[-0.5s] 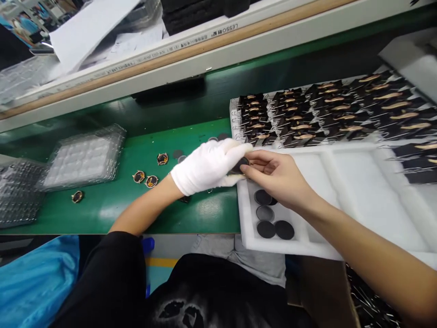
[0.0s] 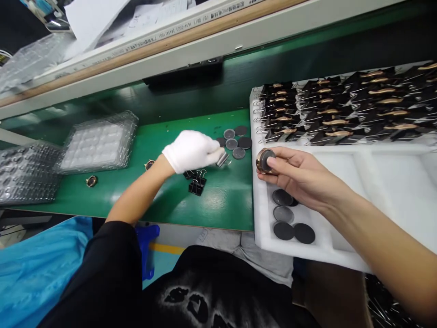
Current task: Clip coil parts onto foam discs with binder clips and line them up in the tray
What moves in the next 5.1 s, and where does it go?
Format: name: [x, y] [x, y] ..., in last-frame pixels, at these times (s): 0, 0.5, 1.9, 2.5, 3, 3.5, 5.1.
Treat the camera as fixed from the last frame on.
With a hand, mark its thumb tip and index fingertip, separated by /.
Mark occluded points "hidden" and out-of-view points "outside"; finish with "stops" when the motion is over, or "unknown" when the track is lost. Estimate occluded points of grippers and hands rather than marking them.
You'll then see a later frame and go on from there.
dark round foam disc: [268, 161] [273, 178] [285, 166] [258, 181] [281, 155] [277, 150] [308, 235]
round copper-gold coil part: [264, 161] [268, 176] [282, 168] [255, 178] [284, 152] [281, 147] [317, 240]
black binder clip: [222, 158] [262, 163] [267, 167] [265, 167] [290, 157] [301, 151] [316, 245]
black binder clip: [189, 174] [189, 174] hidden [201, 152] [270, 127] hidden [285, 230]
left hand: [224, 152]/[206, 161] [256, 179]/[228, 179] [250, 175]/[231, 176] [202, 146]/[194, 154] [292, 107]/[268, 132] unknown
right hand: [264, 158]/[260, 157] [263, 182]/[267, 176] [276, 166]/[276, 152] [255, 181]/[256, 169] [258, 165]/[266, 154] [271, 154]/[287, 150] [320, 216]/[290, 218]

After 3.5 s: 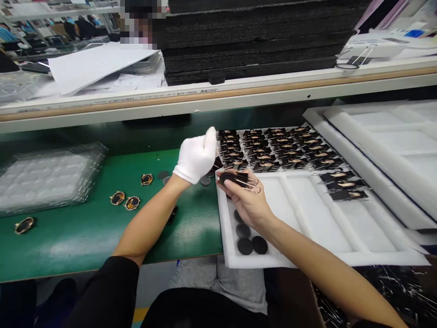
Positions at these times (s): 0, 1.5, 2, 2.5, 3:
dark round foam disc: [228, 179] [251, 240] [381, 204] [366, 203] [367, 202]
round copper-gold coil part: [229, 177] [251, 240] [381, 204] [366, 203] [367, 202]
black binder clip: [241, 179] [255, 246] [395, 206] [377, 203] [380, 202]
black binder clip: hidden [242, 241] [365, 206] [351, 205] [352, 203]
right hand: [224, 182]/[236, 178] [255, 224]/[240, 229] [375, 208]/[363, 204] [369, 194]/[357, 189] [371, 188]/[366, 194]

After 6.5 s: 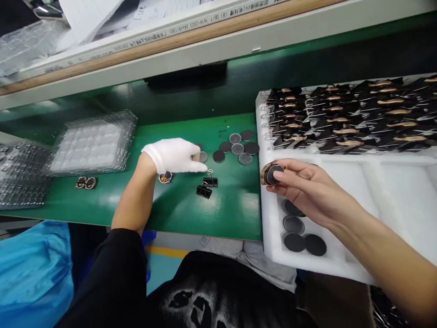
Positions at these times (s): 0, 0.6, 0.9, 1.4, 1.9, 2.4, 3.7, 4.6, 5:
dark round foam disc: [275, 174] [273, 178] [273, 177] [279, 203] [275, 213] [277, 212] [323, 160] [276, 205] [289, 196]
round copper-gold coil part: [270, 174] [271, 178] [273, 176] [276, 199] [275, 210] [277, 210] [319, 159] [276, 201] [289, 193]
black binder clip: [210, 181] [210, 181] [229, 174] [268, 183] [263, 196] [264, 197] [310, 176] [291, 201] [303, 193]
black binder clip: [204, 191] [204, 191] [204, 191] [204, 191] [204, 191] [204, 191] [204, 191] [258, 188] [261, 183]
left hand: [209, 168]/[193, 166] [235, 160]/[213, 163] [240, 165]/[216, 173] [257, 191]/[223, 183] [261, 209]/[225, 197] [258, 208]/[227, 196] [225, 178]/[202, 174] [253, 207]/[222, 186] [255, 194]/[227, 189]
right hand: [271, 170]/[269, 168] [271, 176]/[267, 173] [272, 176]/[266, 174] [273, 202]/[274, 197] [272, 211]/[273, 211] [279, 212]/[280, 209] [313, 153]/[312, 158] [272, 206]/[263, 206] [284, 199]/[273, 197]

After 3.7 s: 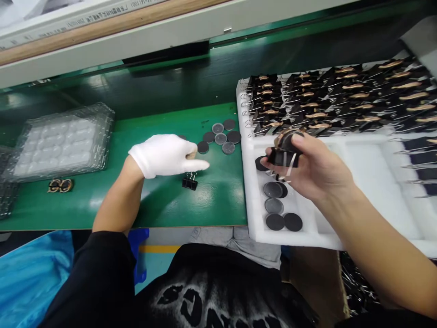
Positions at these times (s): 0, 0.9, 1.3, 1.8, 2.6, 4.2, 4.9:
dark round foam disc: [292, 141] [254, 188] [265, 179] [271, 179] [304, 219] outside outside
round copper-gold coil part: [288, 140] [252, 184] [264, 175] [271, 177] [304, 219] outside outside
black binder clip: [282, 158] [266, 183] [277, 174] [283, 175] [315, 235] outside outside
black binder clip: [190, 183] [240, 176] [243, 171] [254, 181] [290, 213] outside outside
left hand: [207, 168]/[184, 166] [234, 193]/[204, 176] [235, 180]/[209, 178] [243, 188]/[218, 188] [243, 166]/[228, 193] outside outside
right hand: [283, 134]/[284, 140] [251, 190]/[242, 191] [261, 182]/[251, 181] [263, 185]/[257, 181] [342, 201]/[311, 201] outside outside

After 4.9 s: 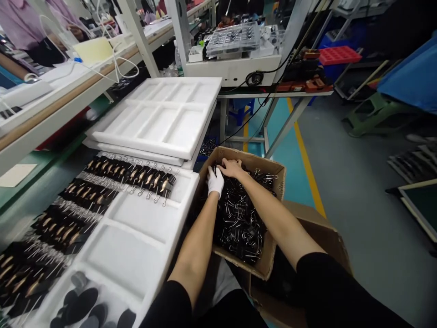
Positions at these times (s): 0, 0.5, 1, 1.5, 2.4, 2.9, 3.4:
handful of black binder clips: hidden hidden [223, 177] [223, 185] [223, 190] [188, 222] outside
right hand: [221, 168]/[223, 162] [222, 184]/[224, 178] [224, 180]/[227, 172] [221, 184]/[226, 177] [216, 184]/[220, 179] [149, 252]/[159, 229] outside

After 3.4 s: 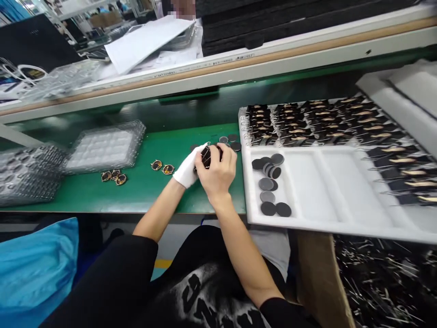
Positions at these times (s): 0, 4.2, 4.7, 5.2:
handful of black binder clips: [210, 157] [212, 173] stops
handful of black binder clips: hidden outside hidden [240, 109]
right hand: [203, 152]/[210, 148] outside unknown

